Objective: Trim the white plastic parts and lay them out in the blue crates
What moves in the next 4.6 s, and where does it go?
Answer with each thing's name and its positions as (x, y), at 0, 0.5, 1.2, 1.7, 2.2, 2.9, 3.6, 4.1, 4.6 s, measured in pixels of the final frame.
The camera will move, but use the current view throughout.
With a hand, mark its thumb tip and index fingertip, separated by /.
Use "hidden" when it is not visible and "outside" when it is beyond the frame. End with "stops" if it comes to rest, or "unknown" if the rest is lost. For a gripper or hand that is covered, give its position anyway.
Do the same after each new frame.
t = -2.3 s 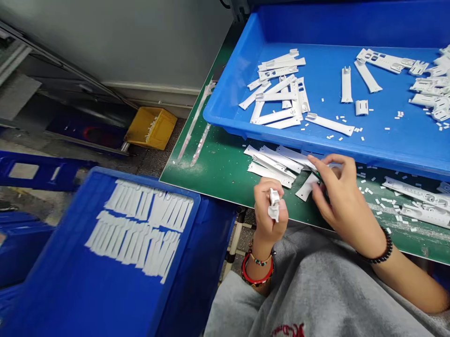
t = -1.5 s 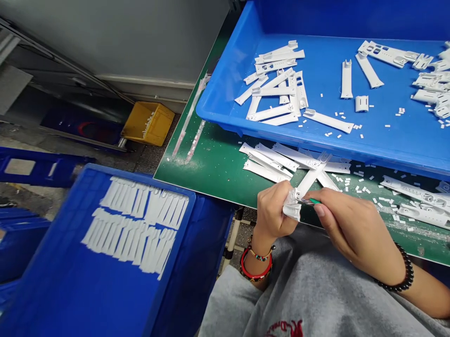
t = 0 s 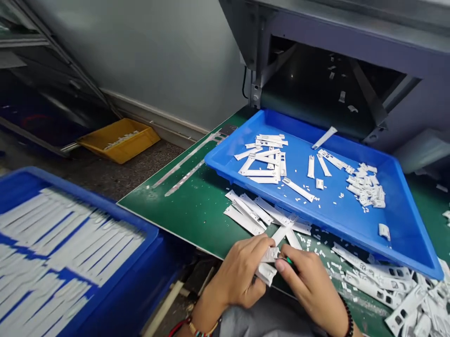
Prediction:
green utility knife: (288, 261) (288, 264) (287, 268) (288, 268) (289, 262) (289, 266) (291, 271) stops
bunch of white plastic parts: (268, 265) (272, 266) (266, 257) (267, 258) (268, 252) (268, 254) (270, 257) (270, 257) (273, 257)
left hand: (267, 271)/(276, 256) (267, 284)/(281, 249) (265, 268)/(265, 258) (266, 264)/(264, 261) (265, 259)/(262, 258) (270, 259)/(264, 259) (277, 273)/(268, 261) stops
right hand: (273, 261)/(284, 278) (274, 261)/(286, 276) (279, 281)/(270, 279) (277, 278)/(271, 276) (281, 263)/(279, 258) (282, 271)/(275, 277) (266, 274)/(288, 290) (267, 272)/(288, 289) (267, 271)/(292, 292)

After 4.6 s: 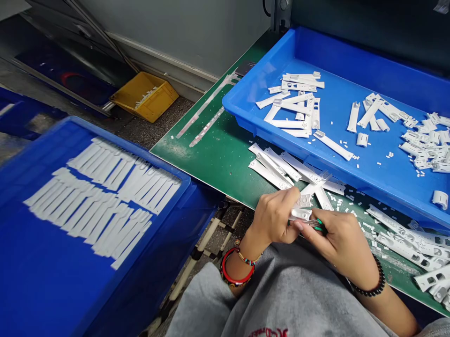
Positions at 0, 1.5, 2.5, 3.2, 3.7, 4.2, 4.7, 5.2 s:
green utility knife: (319, 225) (346, 217) (365, 244) (320, 213) (331, 231) (331, 231) (331, 231) (341, 225)
bunch of white plastic parts: (302, 210) (280, 205) (279, 175) (274, 177) (288, 195) (291, 194) (287, 188) (313, 195)
pile of white plastic strips: (271, 166) (271, 166) (282, 172) hidden hidden hidden hidden hidden
white plastic strip with holes: hidden (432, 246) (432, 246) (432, 246) (412, 240) (398, 239) (395, 229) (435, 241)
left hand: (310, 224)/(297, 213) (277, 202)/(284, 195) (276, 168)/(278, 168) (280, 167)/(277, 168) (291, 188)/(281, 193) (291, 192)/(283, 195) (287, 181)/(282, 188) (299, 185)/(316, 180)
right hand: (296, 222)/(320, 242) (345, 224)/(339, 206) (366, 243)/(375, 225) (341, 220)/(335, 201) (389, 240)/(387, 230) (387, 239)/(382, 241) (397, 237)/(397, 238) (360, 238)/(356, 229)

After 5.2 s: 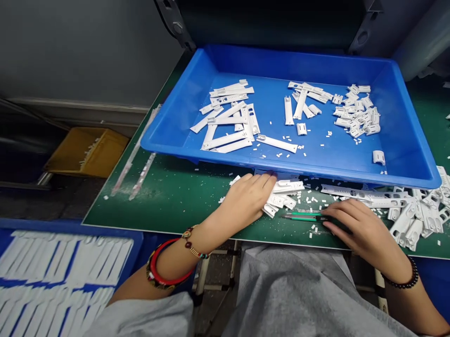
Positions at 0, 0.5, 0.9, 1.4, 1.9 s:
green utility knife: (309, 216) (318, 201) (317, 202) (338, 220) (338, 220)
bunch of white plastic parts: (274, 199) (267, 195) (261, 197) (261, 194) (276, 222)
left hand: (258, 196)/(273, 184) (248, 194)/(258, 190) (253, 191)/(255, 189) (247, 190)/(252, 191) (279, 212)/(276, 209)
right hand: (326, 223)/(321, 216) (336, 212)/(334, 201) (324, 218)/(322, 208) (293, 224)/(290, 203) (270, 270)/(306, 196)

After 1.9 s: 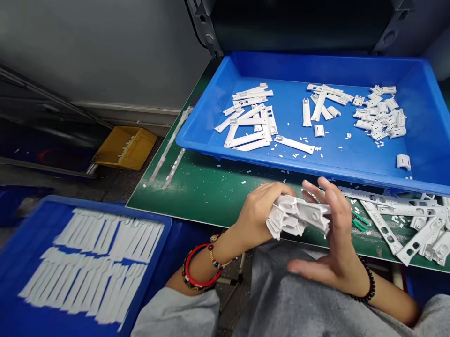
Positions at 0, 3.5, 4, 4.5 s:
bunch of white plastic parts: (294, 215) (285, 306) (273, 276) (284, 237)
left hand: (296, 208)/(292, 205) (287, 321)/(284, 305) (273, 282)/(278, 265) (275, 235)/(275, 228)
right hand: (287, 259)/(327, 190) (300, 230)/(295, 227) (306, 230)/(300, 229) (319, 234)/(315, 229)

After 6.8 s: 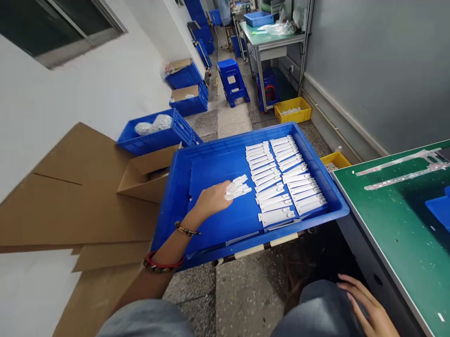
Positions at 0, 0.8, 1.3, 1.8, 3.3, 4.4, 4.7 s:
bunch of white plastic parts: (237, 188) (220, 178) (219, 185) (211, 188) (210, 194) stops
left hand: (230, 197)/(231, 191) (227, 187)/(217, 167) (222, 183)/(225, 178) (208, 181)/(215, 182) (215, 185)/(215, 182) (210, 182)/(213, 182) (215, 181)/(218, 182)
right hand: (347, 297)/(337, 286) (303, 196)/(303, 189) (264, 185)/(258, 181) (232, 173)/(233, 171) (235, 162)/(233, 156) (236, 165)/(236, 164) (234, 176)/(235, 176)

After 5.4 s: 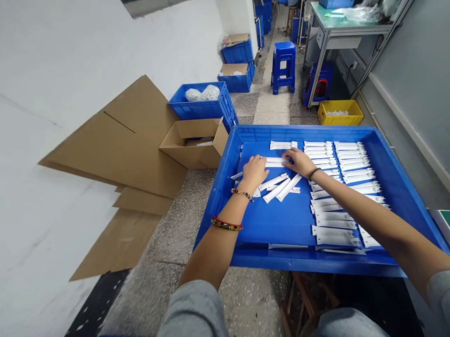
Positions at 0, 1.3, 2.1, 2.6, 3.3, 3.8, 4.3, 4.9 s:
left hand: (266, 170)/(266, 164) (263, 170)/(268, 164) (270, 178)/(265, 168) (256, 183)/(261, 176) (264, 177)/(264, 172) (257, 176)/(261, 172) (255, 179)/(261, 176) (255, 183)/(256, 180)
right hand: (284, 164)/(282, 158) (276, 179)/(269, 177) (288, 171)/(286, 170) (289, 161)/(288, 161) (291, 155)/(287, 151) (289, 169)/(286, 166) (288, 172)/(291, 171) (296, 180)/(296, 180)

